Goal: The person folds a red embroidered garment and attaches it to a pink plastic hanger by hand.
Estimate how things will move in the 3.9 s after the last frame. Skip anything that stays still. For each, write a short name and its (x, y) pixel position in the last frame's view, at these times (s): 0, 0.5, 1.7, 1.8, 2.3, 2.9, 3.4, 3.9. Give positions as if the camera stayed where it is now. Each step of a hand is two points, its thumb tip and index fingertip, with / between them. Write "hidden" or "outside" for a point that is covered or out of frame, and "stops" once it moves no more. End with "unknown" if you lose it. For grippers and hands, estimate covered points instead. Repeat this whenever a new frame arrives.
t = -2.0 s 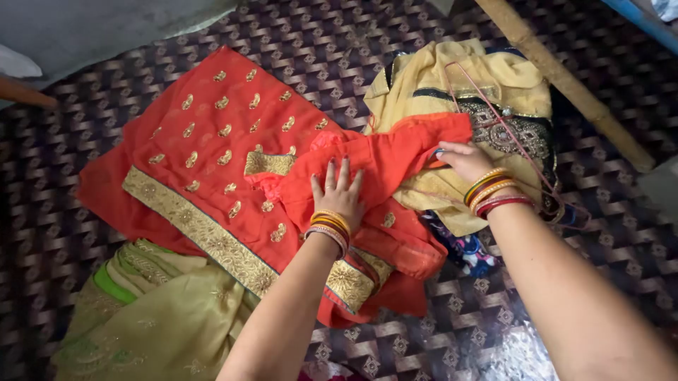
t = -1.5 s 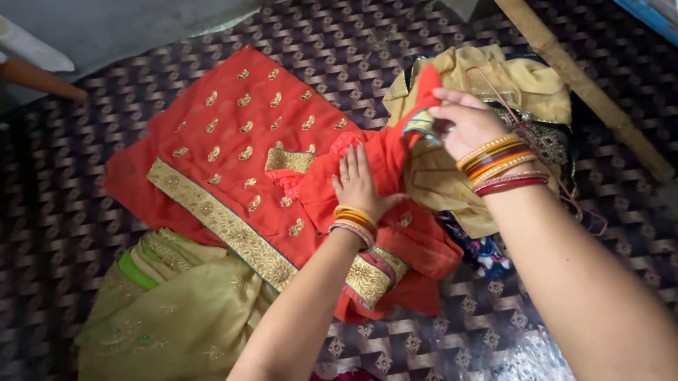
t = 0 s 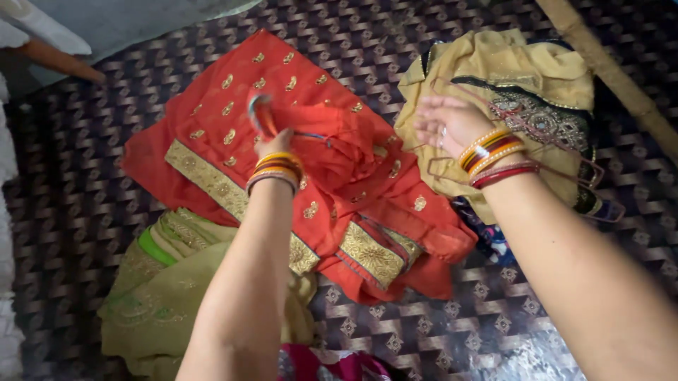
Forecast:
red blouse with blue trim: (323, 143) (316, 148) (518, 103) (522, 105) (517, 120) stops
red saree with gold embroidery: (286, 153) (286, 153) (286, 153) (286, 153) (277, 159) (274, 123) (301, 93) (308, 83)
left hand: (289, 125)/(276, 129) (343, 180)/(322, 137) (410, 178)/(403, 142) (398, 184)/(389, 149) (339, 189)/(314, 167) (328, 191)/(291, 165) (364, 193)/(327, 153) (335, 184)/(316, 125)
right hand: (427, 110)/(423, 101) (371, 172)/(367, 153) (520, 132)/(573, 91) (486, 147)/(510, 100) (379, 208)/(369, 175) (347, 199)/(345, 162) (368, 186)/(376, 148) (352, 198)/(348, 138)

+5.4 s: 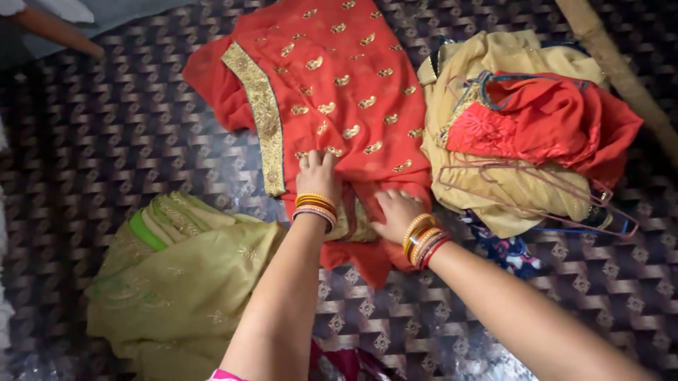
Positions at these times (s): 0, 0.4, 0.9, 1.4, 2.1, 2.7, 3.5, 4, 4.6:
left hand: (335, 176)/(332, 160) (355, 150)/(355, 155) (335, 149)/(322, 141) (320, 149)/(308, 140) (341, 146)/(342, 137) (286, 120)/(287, 108) (321, 110)/(319, 89) (349, 142)/(340, 127) (331, 141)/(319, 135)
right hand: (375, 224)/(378, 194) (405, 171)/(396, 166) (374, 203)/(363, 196) (380, 194)/(376, 181) (429, 146)/(430, 140) (477, 127)/(468, 119) (394, 144)/(389, 135) (361, 186)/(352, 167) (358, 201)/(349, 185)

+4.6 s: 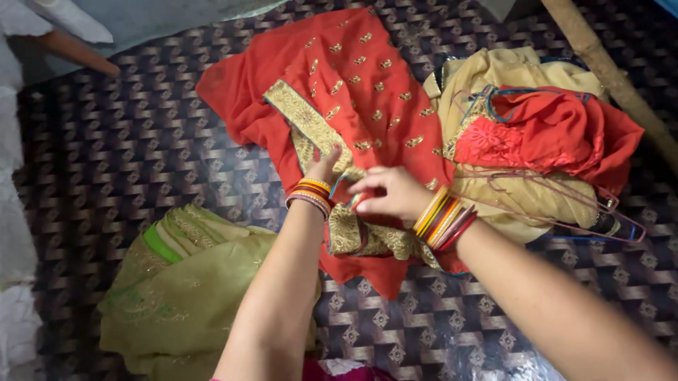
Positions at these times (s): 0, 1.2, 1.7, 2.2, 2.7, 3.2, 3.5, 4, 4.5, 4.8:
red saree with gold embroidery: (344, 132) (341, 126) (336, 127) (332, 125) (338, 137) (339, 141) (337, 139) (334, 139) (337, 134) (337, 141)
left hand: (335, 151)/(322, 145) (425, 152)/(432, 131) (387, 144)/(378, 131) (407, 115)/(405, 106) (249, 87)/(213, 81) (292, 146)/(268, 130) (339, 179)/(318, 151) (332, 167)/(332, 164) (317, 151)/(320, 146) (338, 202)/(349, 205)
right hand: (362, 209)/(353, 193) (471, 134)/(471, 124) (422, 188)/(416, 192) (408, 222)/(401, 225) (332, 225)/(322, 200) (318, 222)/(300, 205) (375, 192)/(368, 175) (427, 171)/(429, 168) (439, 164)/(434, 161) (456, 205)/(454, 210)

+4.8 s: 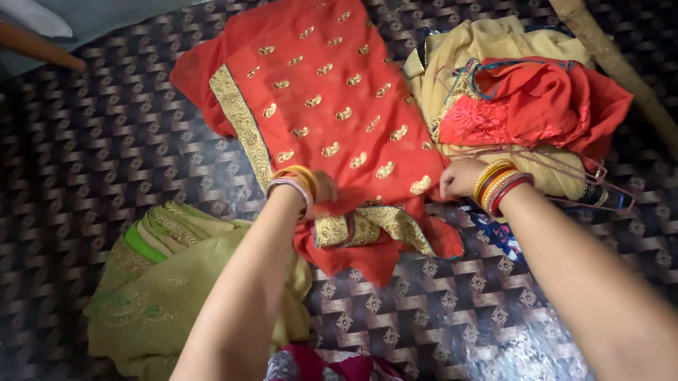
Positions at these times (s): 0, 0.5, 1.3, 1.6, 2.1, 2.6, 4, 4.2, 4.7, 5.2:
red saree with gold embroidery: (323, 132) (319, 137) (325, 149) (328, 160) (332, 166) (342, 175) (378, 131) (359, 92) (379, 51) (360, 121)
left hand: (328, 194)/(340, 196) (345, 212)/(325, 173) (353, 200)/(343, 165) (341, 187)/(331, 168) (291, 177)/(233, 171) (311, 180)/(282, 178) (242, 27)/(228, 24) outside (293, 105)/(277, 84) (311, 148)/(285, 150)
right hand: (448, 189)/(446, 193) (394, 184)/(422, 153) (388, 163)/(416, 143) (385, 180)/(385, 181) (391, 153)/(426, 134) (383, 165)/(385, 167) outside outside (470, 66)/(474, 32) (450, 127)/(448, 125)

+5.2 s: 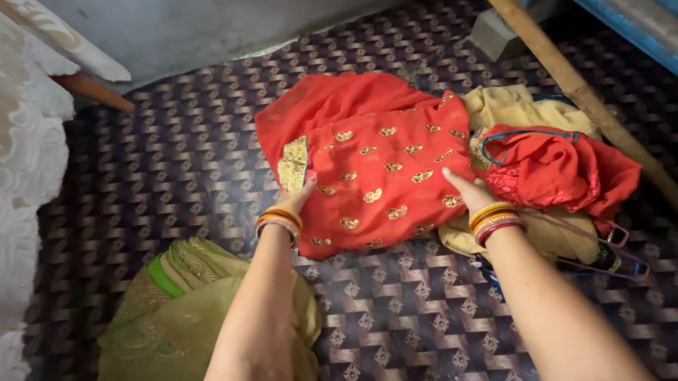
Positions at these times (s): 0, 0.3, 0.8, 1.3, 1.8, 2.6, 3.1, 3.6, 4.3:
red saree with gold embroidery: (366, 164) (370, 161) (369, 172) (373, 176) (372, 179) (379, 232) (395, 242) (390, 243) (391, 237)
left hand: (320, 186)/(296, 186) (323, 193)/(318, 178) (324, 189)/(305, 157) (332, 218)/(311, 187) (337, 233)/(320, 215) (311, 207)/(290, 186) (297, 193)/(301, 186) (341, 202)/(335, 193) (377, 208)/(366, 166)
right hand: (449, 175)/(448, 172) (453, 169)/(452, 156) (431, 182)/(432, 145) (405, 223)/(405, 191) (407, 230)/(397, 226) (411, 229)/(409, 187) (419, 232)/(407, 193) (414, 211)/(411, 191) (454, 193)/(446, 173)

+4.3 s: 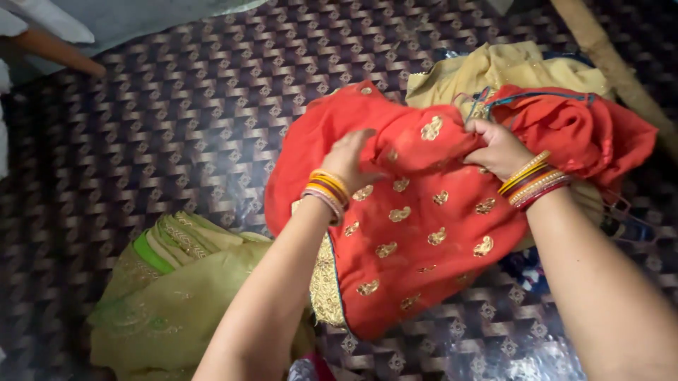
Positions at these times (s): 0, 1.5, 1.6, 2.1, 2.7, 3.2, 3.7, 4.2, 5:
red saree with gold embroidery: (397, 206) (401, 206) (398, 202) (400, 204) (381, 194) (377, 195) (380, 177) (376, 156) (375, 125)
left hand: (383, 176)/(373, 130) (359, 172)/(362, 160) (359, 168)/(357, 151) (355, 191)/(356, 175) (336, 152)/(316, 121) (355, 197)/(317, 158) (401, 263)/(391, 201) (329, 241)/(345, 196) (303, 148)/(306, 113)
right hand: (465, 159)/(458, 138) (493, 135)/(485, 105) (494, 136)/(488, 119) (510, 123)/(500, 106) (415, 138)/(437, 89) (433, 182)/(439, 149) (446, 203)/(421, 185) (456, 209)/(422, 180) (470, 121)/(451, 109)

